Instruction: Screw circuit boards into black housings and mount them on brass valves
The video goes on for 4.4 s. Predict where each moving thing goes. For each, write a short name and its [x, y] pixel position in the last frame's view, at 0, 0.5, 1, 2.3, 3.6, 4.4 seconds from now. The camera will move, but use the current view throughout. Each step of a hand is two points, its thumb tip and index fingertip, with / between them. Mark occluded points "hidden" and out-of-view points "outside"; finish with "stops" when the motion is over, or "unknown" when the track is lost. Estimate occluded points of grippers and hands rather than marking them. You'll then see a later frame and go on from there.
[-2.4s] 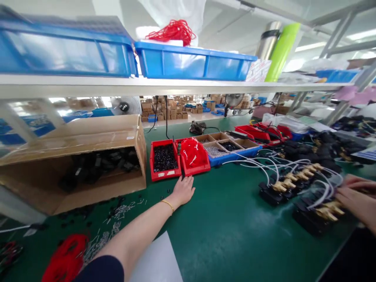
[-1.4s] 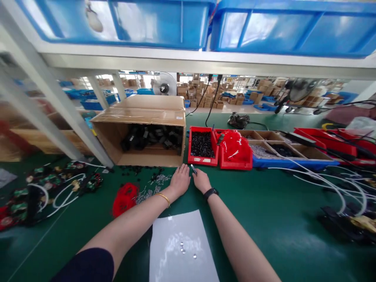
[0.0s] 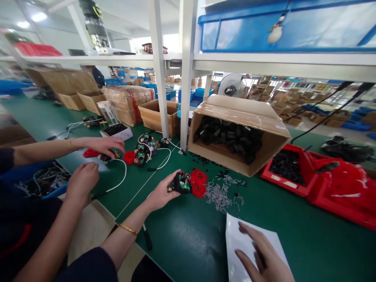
metal tweezers: [259, 255] [231, 252] hidden [235, 190] [213, 169] [283, 192]
black housing with circuit board, brass valve and white cable: [181, 183] [216, 235] [207, 236] [208, 234] stops
thin red rubber sealing ring: hidden hidden hidden hidden [214, 181] [260, 204]
left hand: [181, 193]/[182, 171] [184, 217]/[192, 206] [209, 249]/[209, 205] [208, 253]/[205, 226] [208, 245]/[205, 213] [211, 243]/[204, 214]
right hand: [233, 244]/[230, 217] [215, 243]/[215, 222] [203, 250]/[205, 223] [222, 189]/[219, 195] [215, 172]/[217, 175] [264, 191]/[265, 198]

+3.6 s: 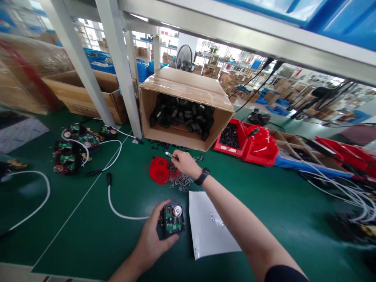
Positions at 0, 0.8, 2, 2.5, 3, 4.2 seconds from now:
metal tweezers: [171, 156] [230, 162] [235, 178] [264, 183] [258, 184] [194, 215]
black housing with circuit board, brass valve and white cable: [173, 219] [174, 220] [173, 218] [173, 219] [181, 222] [181, 225]
thin red rubber sealing ring: [174, 168] [215, 177] [227, 181] [248, 189] [245, 188] [179, 224]
left hand: [173, 234]/[168, 203] [175, 232]/[168, 204] [182, 227]/[168, 203] [180, 227]/[166, 203] [189, 235]/[175, 206] [187, 241]/[183, 209]
right hand: [174, 159]/[176, 161] [217, 166]/[218, 170] [239, 183]/[236, 181] [257, 185]/[260, 189] [252, 188]/[254, 189] [188, 219]/[188, 225]

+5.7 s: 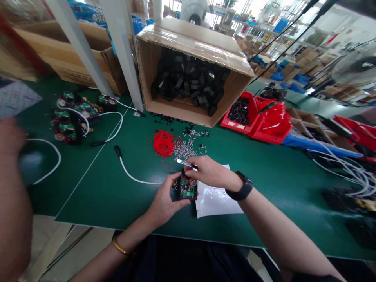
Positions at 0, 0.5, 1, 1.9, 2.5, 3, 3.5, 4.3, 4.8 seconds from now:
metal tweezers: [189, 164] [180, 173] [202, 190] [201, 224] [194, 224] [211, 205] [208, 196] [209, 197] [210, 191]
left hand: [189, 201]/[180, 175] [189, 201]/[180, 176] [191, 200]/[180, 171] [190, 198]/[181, 173] [185, 197]/[185, 173] [184, 191]/[182, 170] [186, 195]/[184, 171] [186, 193]/[186, 171] [183, 186]/[185, 168]
right hand: [188, 173]/[188, 174] [188, 174]/[189, 178] [193, 186]/[192, 188] [197, 208]/[188, 199] [194, 213]/[183, 204] [203, 202]/[204, 197] [196, 198]/[196, 181] [196, 199]/[197, 176] [198, 195]/[197, 175]

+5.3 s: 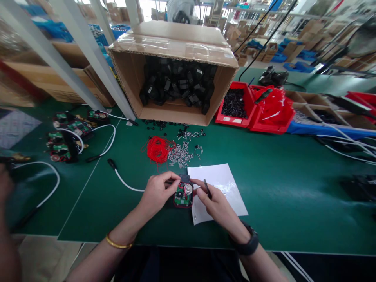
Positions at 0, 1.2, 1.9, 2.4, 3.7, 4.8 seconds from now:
metal tweezers: hidden [198, 184] [200, 197] [197, 144] [185, 189] [189, 208]
black housing with circuit board, brass valve and white cable: [184, 193] [183, 193] [182, 192] [182, 193] [181, 200] [182, 203]
left hand: [180, 182]/[182, 183] [176, 186]/[179, 179] [178, 203]/[176, 177] [176, 202]/[176, 176] [191, 212]/[183, 185] [188, 209]/[182, 187]

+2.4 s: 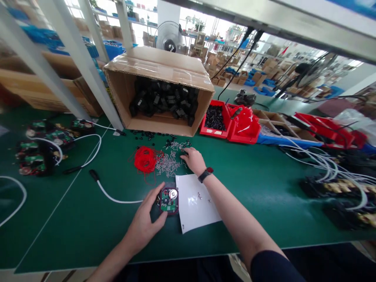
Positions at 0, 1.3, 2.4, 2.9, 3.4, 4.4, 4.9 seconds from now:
metal tweezers: [184, 153] [173, 196] [176, 214] [217, 218] [208, 226] [209, 226] [196, 204]
black housing with circuit board, brass valve and white cable: [169, 200] [168, 207] [169, 210] [162, 246] [170, 257] [161, 214] [168, 204]
thin red rubber sealing ring: [169, 201] [168, 207] hidden [163, 247] [172, 258] [162, 215] [168, 204]
small silver disc: [183, 226] [183, 226] [183, 226] [183, 226] [183, 226] [183, 226] [168, 208]
left hand: [164, 209]/[164, 184] [178, 218]/[170, 192] [175, 216]/[170, 194] [167, 270]/[173, 228] outside/[184, 230] [168, 238]/[162, 202] [173, 217]/[163, 190]
right hand: [185, 156]/[184, 153] [180, 208]/[170, 205] [172, 208]/[173, 211] [219, 198]/[199, 211] [194, 222]/[195, 225] [197, 226]/[198, 226] [187, 201]/[188, 203]

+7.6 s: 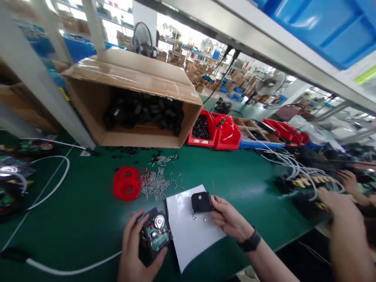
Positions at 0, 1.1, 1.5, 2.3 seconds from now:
metal tweezers: hidden [196, 212] [186, 232] [183, 224]
black housing with circuit board, brass valve and white cable: [156, 233] [167, 253] [169, 255] [163, 254]
thin red rubber sealing ring: [157, 233] [170, 251] hidden hidden
black plastic cover: [201, 202] [194, 234] [184, 252] [173, 245]
left hand: [159, 241]/[148, 216] [177, 266]/[163, 230] [181, 270]/[172, 231] [177, 264]/[168, 231]
right hand: [211, 198]/[212, 203] [201, 222]/[188, 219] [187, 253]/[176, 231] [176, 250]/[172, 220]

